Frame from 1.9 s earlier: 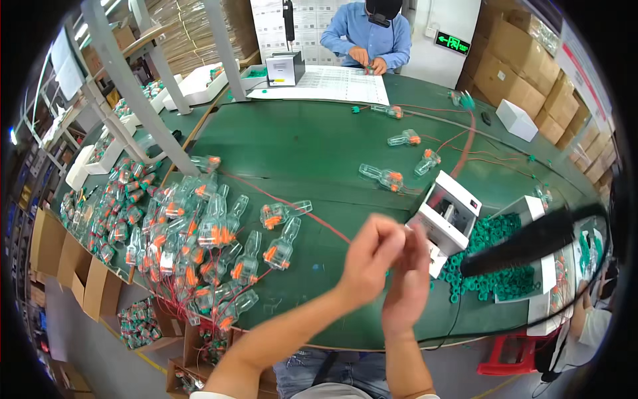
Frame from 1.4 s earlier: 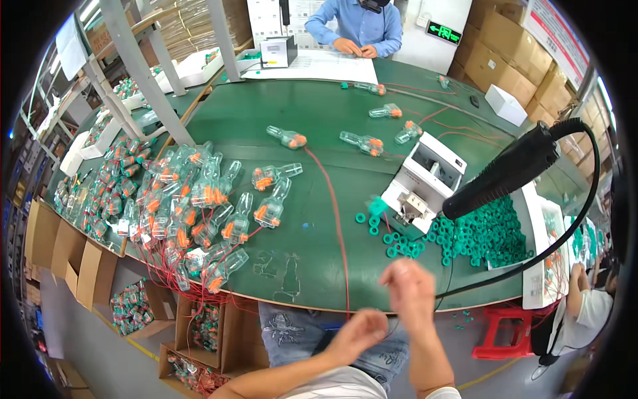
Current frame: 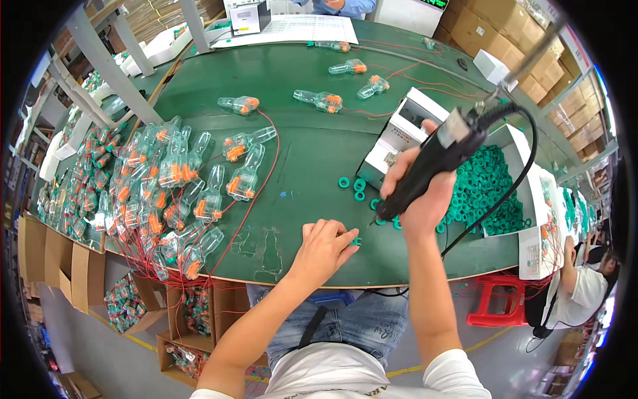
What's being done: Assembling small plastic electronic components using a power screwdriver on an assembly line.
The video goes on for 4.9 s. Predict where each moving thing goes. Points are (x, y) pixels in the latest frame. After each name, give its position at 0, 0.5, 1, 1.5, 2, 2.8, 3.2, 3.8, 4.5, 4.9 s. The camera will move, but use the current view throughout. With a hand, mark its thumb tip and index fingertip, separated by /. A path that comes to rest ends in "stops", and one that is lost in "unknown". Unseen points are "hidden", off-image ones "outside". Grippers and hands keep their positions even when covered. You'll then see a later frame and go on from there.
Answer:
black electric screwdriver: (431, 165) (405, 202) (522, 215) (545, 200) (521, 139) stops
clear plastic component with red cord and green plug: (239, 104) (239, 104) (239, 104) (223, 109) (323, 153) (293, 343) (288, 337) (288, 338) (307, 317) (290, 275)
left hand: (353, 248)/(355, 235) (356, 249)/(350, 242) (387, 313)/(382, 307) (246, 106)/(228, 97) (312, 175)/(288, 150) (287, 341)/(279, 319) (274, 339)/(257, 324) (280, 327)/(279, 325) (291, 319)/(274, 316) (305, 283)/(303, 251)
right hand: (453, 173)/(426, 123) (407, 241)/(380, 172) (522, 243)/(512, 177) (488, 229)/(505, 206) (300, 270)/(310, 224) (338, 284)/(340, 273) (308, 341)/(305, 336) (315, 331)/(314, 326) (317, 315)/(315, 305) (326, 325)/(324, 321)

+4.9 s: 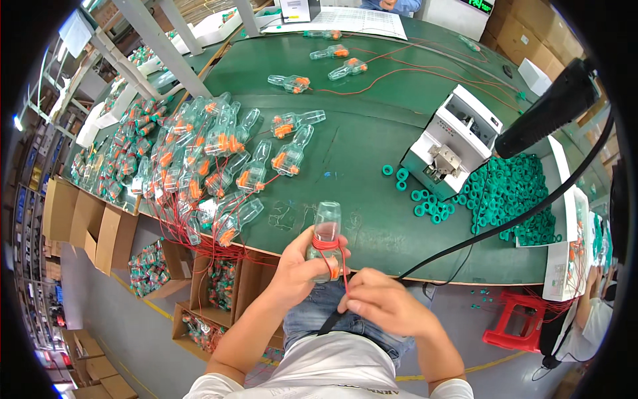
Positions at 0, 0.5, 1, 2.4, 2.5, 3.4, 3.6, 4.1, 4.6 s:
clear plastic component with red cord and green plug: (326, 239) (336, 235) (323, 245) (312, 225) (310, 226) (261, 313) (226, 298) hidden hidden
clear plastic component with red cord and green plug: (289, 83) (289, 83) (289, 83) (289, 83) (289, 83) (289, 83) (289, 83) (289, 83) (228, 83)
left hand: (336, 262)/(338, 231) (343, 245)/(339, 223) (337, 253)/(326, 239) (300, 214)/(314, 196) (303, 214)/(314, 200) (263, 308)/(265, 302) (222, 288)/(223, 289) (274, 310)/(275, 309) (288, 90)/(282, 83)
right hand: (350, 306)/(349, 303) (343, 280)/(359, 268) (388, 203)/(400, 198) (375, 179)/(385, 175) (371, 190)/(380, 187) (336, 301)/(337, 299) (344, 292)/(343, 291) (375, 251)/(382, 231) (380, 255)/(381, 250)

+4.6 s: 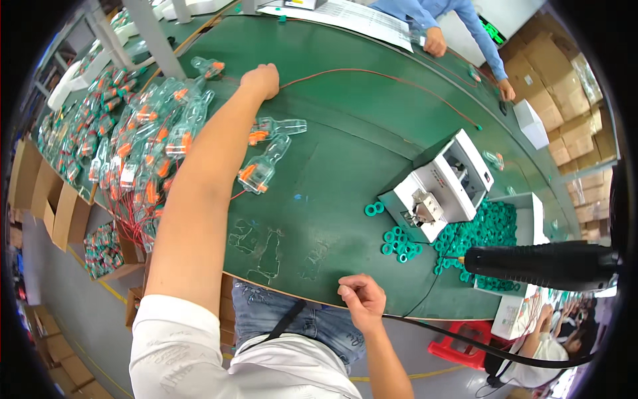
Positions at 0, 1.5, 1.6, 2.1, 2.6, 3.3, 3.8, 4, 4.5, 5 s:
black electric screwdriver: (543, 265) (543, 265) (543, 265) (546, 196) (491, 209) (424, 255) (520, 296) (554, 231) stops
clear plastic component with red cord and green plug: (207, 67) (362, 185) (365, 187) (364, 185) (364, 185) (364, 185) (364, 185) (357, 174) (289, 221) (315, 366)
left hand: (272, 84)/(268, 73) (321, 216)/(323, 201) (322, 219)/(321, 201) (343, 269)/(352, 257) (353, 263)/(359, 251) (354, 264)/(355, 253) (370, 249)/(361, 230) (349, 185)/(333, 160) (280, 248)/(260, 228) (283, 340)/(287, 335)
right hand: (342, 287)/(344, 281) (288, 347)/(295, 349) (286, 354)/(295, 346) (531, 190)/(547, 180) (490, 209)/(487, 180) (410, 281)/(416, 201) (517, 320)/(523, 237) (485, 277)/(516, 264) (315, 302)/(307, 297) (317, 337)/(310, 331)

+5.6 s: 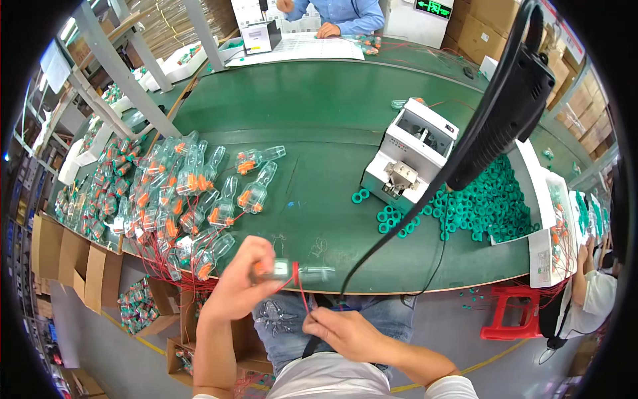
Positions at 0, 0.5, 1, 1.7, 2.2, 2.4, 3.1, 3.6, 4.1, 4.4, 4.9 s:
clear plastic component with red cord and green plug: (289, 270) (284, 265) (289, 294) (310, 264) (314, 268) (317, 287) (321, 254) (302, 247) (296, 267) (294, 290) (237, 332)
green plastic ring: hidden hidden hidden hidden hidden hidden (326, 290) (312, 274) hidden hidden hidden
green plastic ring: hidden hidden hidden (357, 198) (357, 198) (357, 198) (357, 198) (343, 238) (325, 286) (317, 317) hidden
left hand: (286, 303)/(281, 286) (277, 290)/(259, 275) (278, 317)/(271, 294) (321, 282)/(314, 252) (317, 281)/(306, 254) (318, 294)/(320, 271) (327, 252)/(321, 240) (294, 241)/(303, 231) (292, 253)/(305, 250) (295, 286)/(308, 281) (229, 324)/(234, 323)
right hand: (313, 325)/(312, 323) (303, 313)/(305, 306) (317, 317)/(316, 320) (333, 283)/(335, 281) (332, 295)/(341, 289) (351, 264)/(357, 258) (326, 290)/(332, 273) (342, 221)/(348, 211) (329, 282)/(329, 274) (325, 308)/(319, 301) (339, 280)/(344, 285)

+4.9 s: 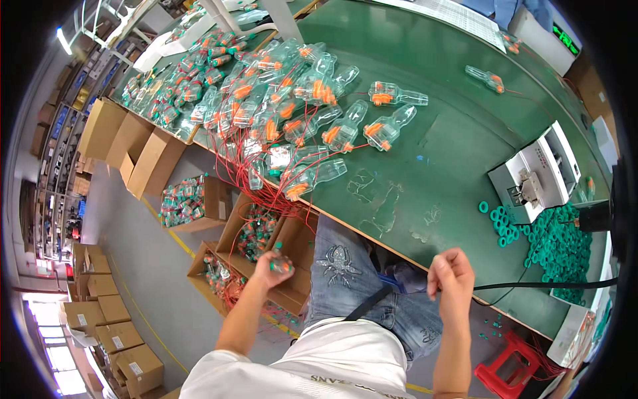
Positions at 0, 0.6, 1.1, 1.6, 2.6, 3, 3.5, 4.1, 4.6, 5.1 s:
black electric screwdriver: (598, 216) (598, 216) (598, 216) (598, 216) (598, 216) (595, 164) (556, 191) (525, 220) (576, 244) hidden
clear plastic component with red cord and green plug: (485, 79) (485, 79) (466, 71) (467, 113) (447, 189) (431, 188) (431, 188) (431, 188) (431, 188) (437, 194)
left hand: (275, 252)/(280, 253) (423, 232)/(426, 222) (495, 107)/(494, 97) (428, 207)/(431, 193) (462, 194)/(460, 174) (430, 262)/(429, 253) (457, 243)/(465, 230) (459, 244)/(460, 232) (461, 250)/(457, 243) (423, 204)/(420, 172)
right hand: (434, 257)/(434, 264) (459, 253)/(446, 259) (449, 259)/(449, 247) (491, 198)/(485, 180) (441, 268)/(469, 252) (597, 164)/(606, 154) (562, 201)/(557, 179) (519, 241)/(528, 182) (573, 265)/(579, 205) (535, 259)/(567, 256)

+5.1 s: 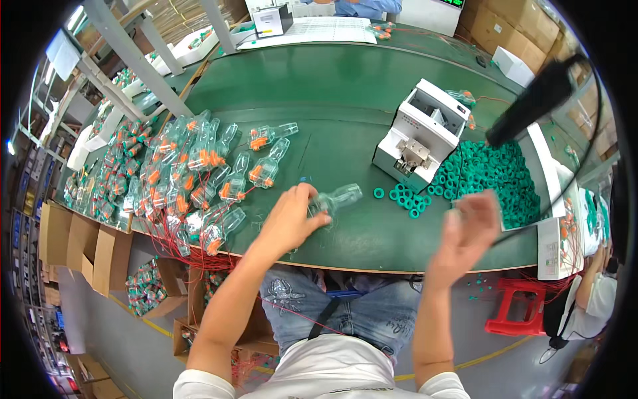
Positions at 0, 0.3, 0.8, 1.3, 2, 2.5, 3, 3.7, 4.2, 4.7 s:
clear plastic component with red cord and green plug: (331, 201) (334, 200) (308, 251) (311, 278) (296, 280) (321, 261) (333, 247) (326, 262) (318, 226) (331, 236)
green plastic ring: (379, 193) (379, 193) (379, 193) (379, 193) (379, 193) (379, 193) (379, 193) (379, 193) (343, 253) (339, 267)
left hand: (323, 215)/(309, 190) (328, 221)/(310, 202) (308, 276)/(298, 257) (295, 294)/(285, 271) (278, 287)/(273, 264) (321, 275)/(321, 243) (336, 260)/(336, 226) (331, 268)/(328, 243) (324, 217)/(319, 210) (327, 228)/(326, 219)
right hand: (444, 213)/(482, 191) (313, 274)/(311, 258) (319, 322)/(316, 320) (319, 314)/(317, 310) (313, 310)/(314, 301) (326, 284)/(329, 278) (349, 258)/(353, 255) (358, 229)/(356, 240) (340, 255)/(342, 238) (359, 253)/(367, 235)

